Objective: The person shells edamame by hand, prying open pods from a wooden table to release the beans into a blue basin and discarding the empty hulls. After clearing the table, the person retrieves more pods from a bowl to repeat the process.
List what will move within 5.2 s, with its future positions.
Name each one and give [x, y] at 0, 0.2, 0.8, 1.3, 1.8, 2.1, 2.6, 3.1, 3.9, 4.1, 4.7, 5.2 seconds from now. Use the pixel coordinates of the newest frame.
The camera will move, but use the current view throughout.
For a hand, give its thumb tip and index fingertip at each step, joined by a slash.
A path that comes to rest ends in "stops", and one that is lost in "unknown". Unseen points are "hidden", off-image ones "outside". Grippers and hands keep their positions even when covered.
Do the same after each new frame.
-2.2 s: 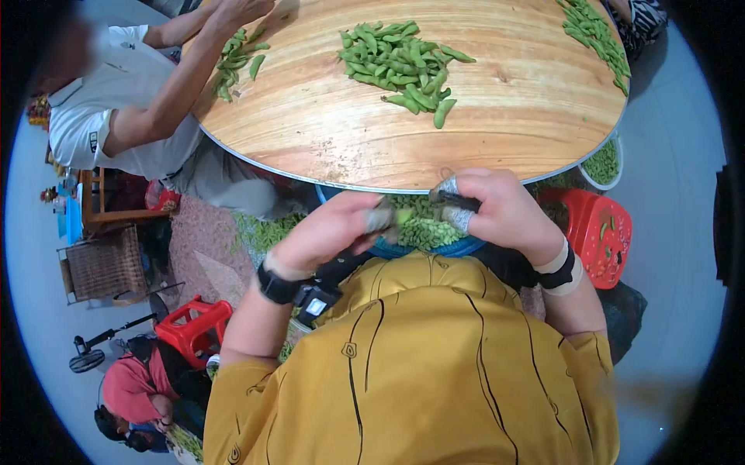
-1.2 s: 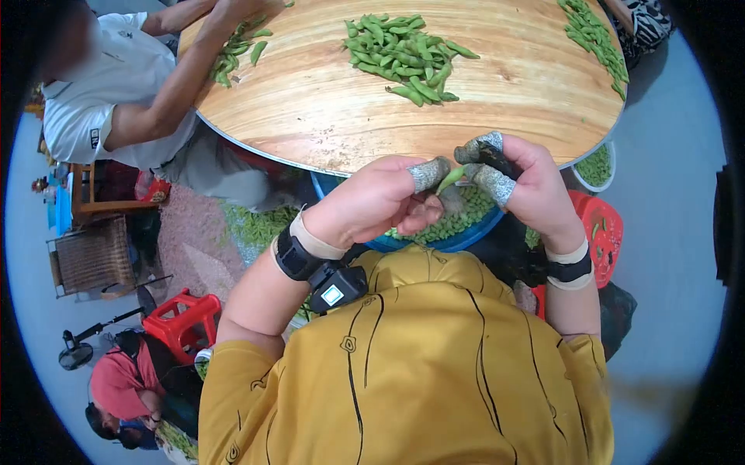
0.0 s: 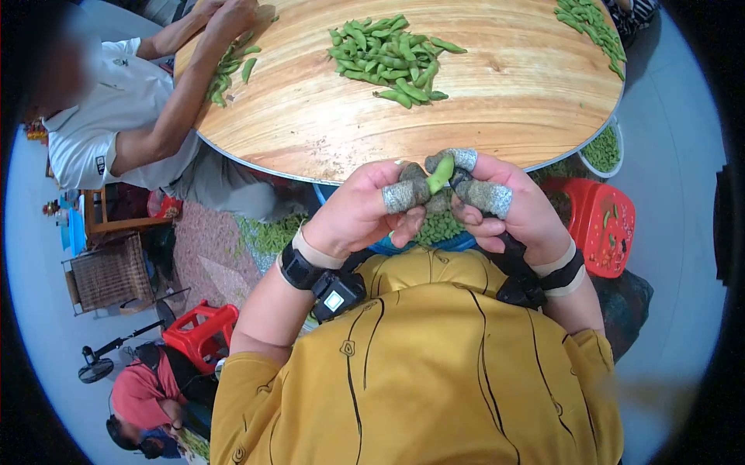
green edamame pod: [440, 174] [431, 171] [435, 177] [435, 199] [345, 239] hidden hidden hidden hidden hidden hidden hidden
green edamame pod: hidden hidden hidden hidden hidden hidden hidden hidden [455, 173] [449, 164] [456, 188] [436, 188]
left hand: [421, 187]/[429, 195] [423, 195]/[422, 180] [413, 202]/[435, 194] [408, 220]/[428, 219] [327, 247]/[339, 239] [314, 250]/[320, 235] [388, 117]/[396, 106] [424, 104]/[433, 89] [441, 199]/[449, 190] [437, 188]/[448, 179] [442, 213]/[453, 206] [419, 189]/[433, 199]
right hand: [467, 186]/[437, 170] [450, 186]/[428, 165] [456, 186]/[447, 154] [451, 198]/[446, 183] [445, 173]/[450, 161] [439, 95]/[446, 85] [524, 153]/[521, 146] [613, 207]/[616, 195] [473, 193]/[461, 167] [482, 201]/[460, 161] [478, 195]/[445, 177] [460, 194]/[435, 178]

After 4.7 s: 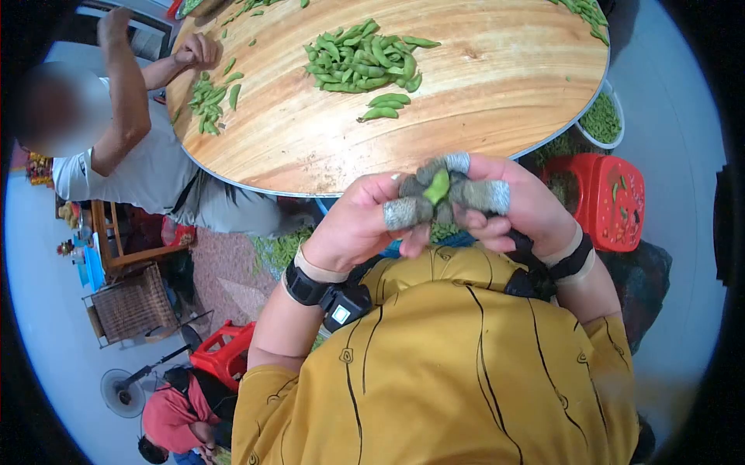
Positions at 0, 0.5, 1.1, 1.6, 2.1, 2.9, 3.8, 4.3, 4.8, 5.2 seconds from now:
green edamame pod: [438, 186] [420, 188] [405, 201] [404, 201] [403, 219] hidden hidden hidden hidden hidden
green edamame pod: [380, 113] [380, 113] [380, 113] [380, 113] [380, 113] [380, 113] [418, 147] [429, 168] [420, 162] [420, 170]
left hand: [427, 213]/[437, 205] [402, 193]/[420, 199] [387, 227]/[408, 223] [391, 228]/[405, 225] [394, 234]/[397, 234] [347, 167]/[351, 156] [403, 176]/[414, 165] [396, 190]/[408, 177] [395, 181]/[401, 171] [406, 189]/[407, 175]
right hand: [460, 190]/[425, 177] [445, 192]/[419, 179] [438, 208]/[434, 184] [434, 215]/[435, 197] [429, 228]/[427, 213] [412, 219]/[414, 204] [438, 179]/[414, 150] [439, 183]/[409, 151] [439, 182]/[414, 162] [433, 182]/[412, 169]

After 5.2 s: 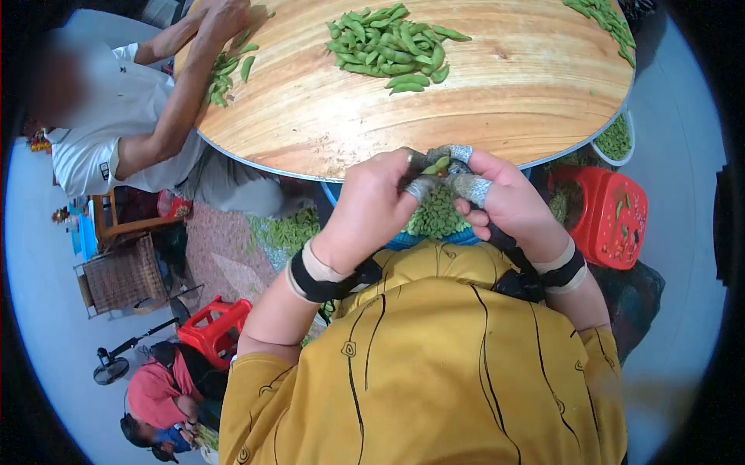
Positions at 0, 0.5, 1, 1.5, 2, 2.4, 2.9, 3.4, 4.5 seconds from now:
green edamame pod: [438, 165] [432, 169] [430, 188] [329, 229] hidden hidden hidden hidden hidden
green edamame pod: [406, 87] [406, 87] [406, 87] [406, 87] [421, 110] [432, 129] [444, 153] [451, 152] [441, 175]
green edamame pod: [409, 79] [409, 79] [409, 79] [409, 79] [406, 85] [404, 89] [410, 117] [404, 121] [404, 121]
left hand: [423, 184]/[426, 169] [418, 187]/[433, 190] [400, 217]/[428, 207] [321, 232]/[327, 220] [395, 99]/[400, 92] [383, 116]/[384, 105] [406, 135]/[409, 124] [438, 177]/[450, 177] [418, 200]/[423, 180]
right hand: [454, 180]/[432, 164] [454, 187]/[440, 162] [441, 202]/[447, 180] [435, 221]/[429, 204] [465, 219]/[471, 206] [463, 217]/[466, 204] [459, 137]/[456, 140] [470, 167]/[458, 156] [457, 189]/[435, 177]

